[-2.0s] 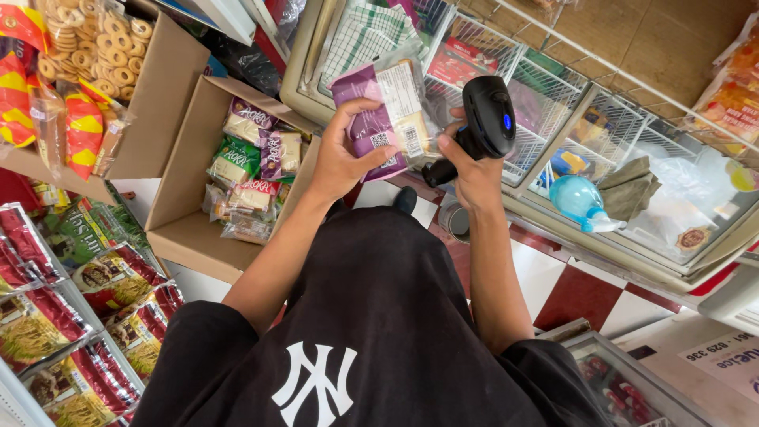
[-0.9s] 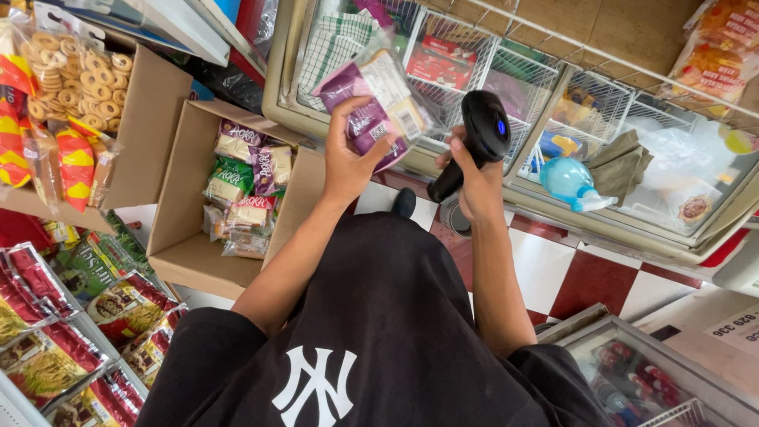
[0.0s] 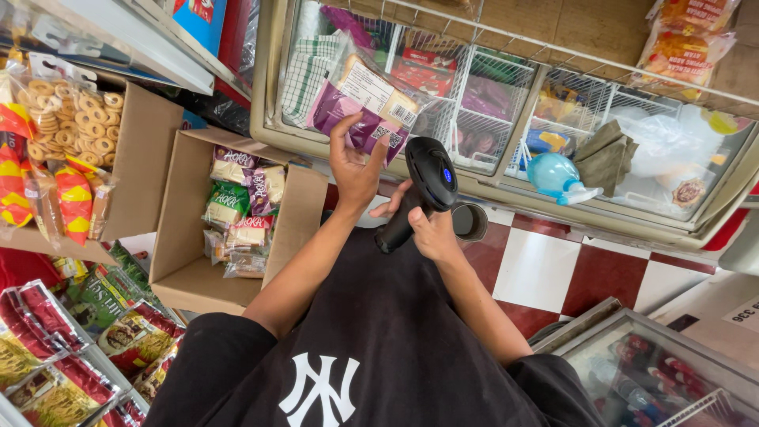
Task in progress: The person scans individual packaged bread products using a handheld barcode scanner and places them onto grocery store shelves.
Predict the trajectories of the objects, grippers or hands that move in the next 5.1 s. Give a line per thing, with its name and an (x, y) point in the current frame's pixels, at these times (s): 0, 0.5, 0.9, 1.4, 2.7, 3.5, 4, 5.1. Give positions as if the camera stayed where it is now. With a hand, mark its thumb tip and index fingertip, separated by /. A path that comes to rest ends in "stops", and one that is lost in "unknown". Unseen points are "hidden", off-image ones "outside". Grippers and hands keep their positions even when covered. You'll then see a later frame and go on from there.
black handheld barcode scanner: (428, 179) (559, 124) (732, 8) outside outside outside (316, 131) (285, 150)
purple Aoka bread packet: (365, 104) (460, 106) outside outside outside outside hidden hidden
left hand: (385, 140)/(359, 116) (430, 132)/(460, 103) (555, 23)/outside outside outside outside (276, 165)/(279, 165) (271, 163)/(269, 170)
right hand: (414, 214)/(400, 187) (517, 139)/(527, 112) (641, 23)/outside outside outside outside (311, 149)/(319, 146) (278, 168)/(280, 159)

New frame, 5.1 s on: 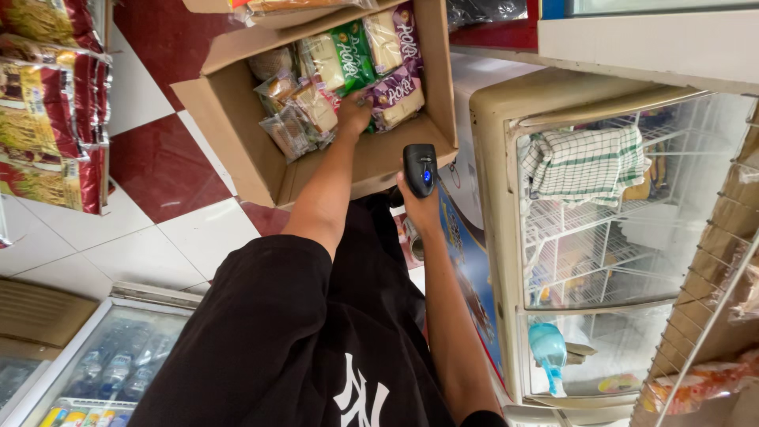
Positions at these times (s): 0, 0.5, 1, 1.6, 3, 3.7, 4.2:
black handheld barcode scanner: (420, 168) (420, 170) (458, 186) (555, 273) (588, 340) (599, 241) (596, 205)
purple Aoka bread packet: (395, 98) (397, 106) (423, 159) (557, 277) (599, 345) (554, 294) (520, 242)
green and white checked cloth: (587, 164) (587, 164) (587, 164) (587, 164) (587, 164) (587, 164) (578, 193)
left hand: (374, 95)/(363, 90) (377, 105)/(372, 102) (408, 168)/(411, 162) (557, 259)/(565, 253) (571, 341)/(601, 329) (523, 281)/(538, 253) (500, 243)/(498, 213)
right hand: (398, 175)/(404, 161) (399, 174)/(407, 160) (432, 187)/(436, 185) (537, 265)/(548, 259) (570, 333)/(582, 322) (574, 241)/(611, 246) (574, 213)/(596, 210)

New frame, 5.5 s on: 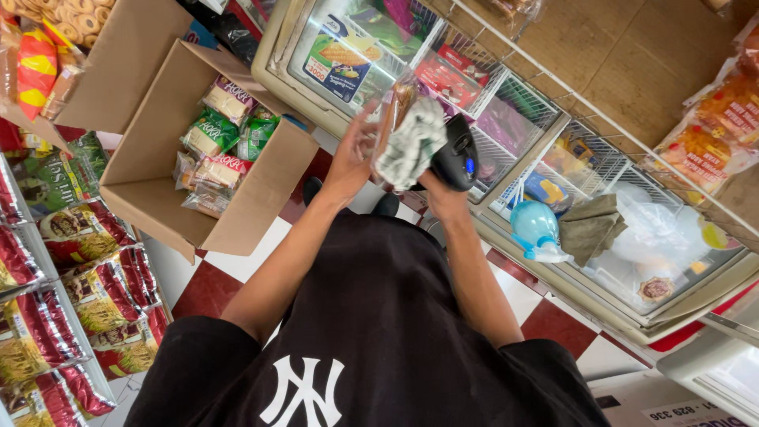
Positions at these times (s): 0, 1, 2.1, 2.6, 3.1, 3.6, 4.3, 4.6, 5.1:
black handheld barcode scanner: (455, 154) (408, 153) (390, 124) (357, 138) (358, 130) (339, 171) (356, 159) (387, 157) (371, 174)
purple Aoka bread packet: (391, 125) (343, 142) (338, 142) (313, 179) (282, 188) (263, 168) (276, 157) (307, 141) (352, 138)
green and white checked cloth: (412, 142) (373, 139) (355, 34) stops
left hand: (391, 148)/(386, 110) (349, 183)/(332, 137) (328, 159)/(317, 125) (305, 188)/(302, 151) (285, 193)/(290, 136) (261, 180)/(273, 125) (276, 174)/(281, 120) (309, 163)/(265, 92) (354, 163)/(339, 121)
right hand: (421, 172)/(428, 151) (385, 164)/(397, 149) (359, 145)/(377, 130) (340, 160)/(347, 145) (336, 152)/(347, 136) (322, 192)/(336, 187) (334, 173)/(343, 170) (361, 166)/(372, 146) (356, 188)/(372, 165)

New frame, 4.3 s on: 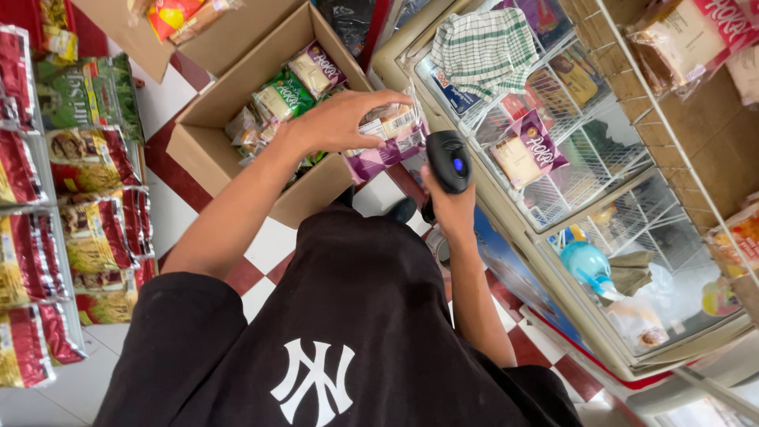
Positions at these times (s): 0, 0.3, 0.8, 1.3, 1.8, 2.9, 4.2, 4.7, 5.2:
black handheld barcode scanner: (448, 163) (475, 170) (462, 181) (515, 201) (566, 216) outside outside (631, 165) (533, 172)
purple Aoka bread packet: (385, 136) (425, 132) (443, 142) (462, 148) (486, 200) outside outside hidden hidden
left hand: (376, 152)/(409, 104) (417, 153)/(408, 73) (441, 165)/(433, 121) (438, 126)/(467, 131) (512, 175)/(506, 180) outside outside (586, 116)/(591, 108) (506, 131)/(504, 96)
right hand: (423, 169)/(429, 168) (450, 171)/(462, 156) (442, 190)/(468, 174) (489, 194)/(495, 193) (531, 210)/(557, 198) outside outside (609, 156)/(609, 154) (520, 165)/(521, 165)

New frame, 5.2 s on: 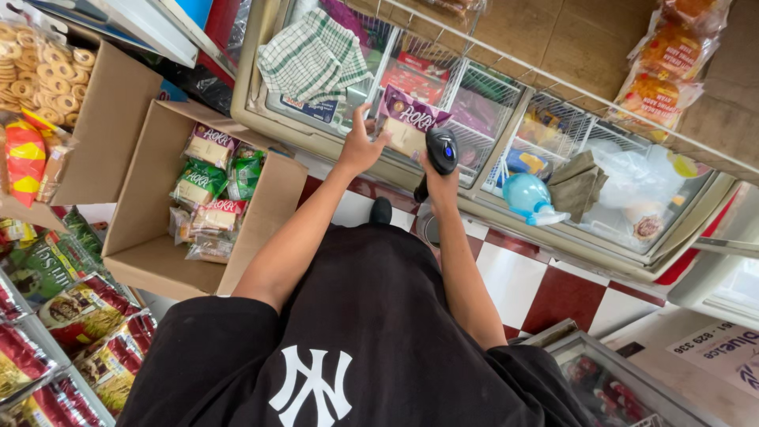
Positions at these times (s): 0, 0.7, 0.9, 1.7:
black handheld barcode scanner: (440, 153) (466, 152) (464, 154) (443, 163)
purple Aoka bread packet: (409, 123) (400, 139) (393, 140) (372, 140)
left hand: (391, 134)/(372, 105) (375, 152)/(374, 139) (370, 141)/(374, 137) (370, 162)/(373, 134)
right hand: (422, 155)/(427, 153) (432, 161)/(451, 151) (427, 162)/(448, 150) (414, 169)/(425, 160)

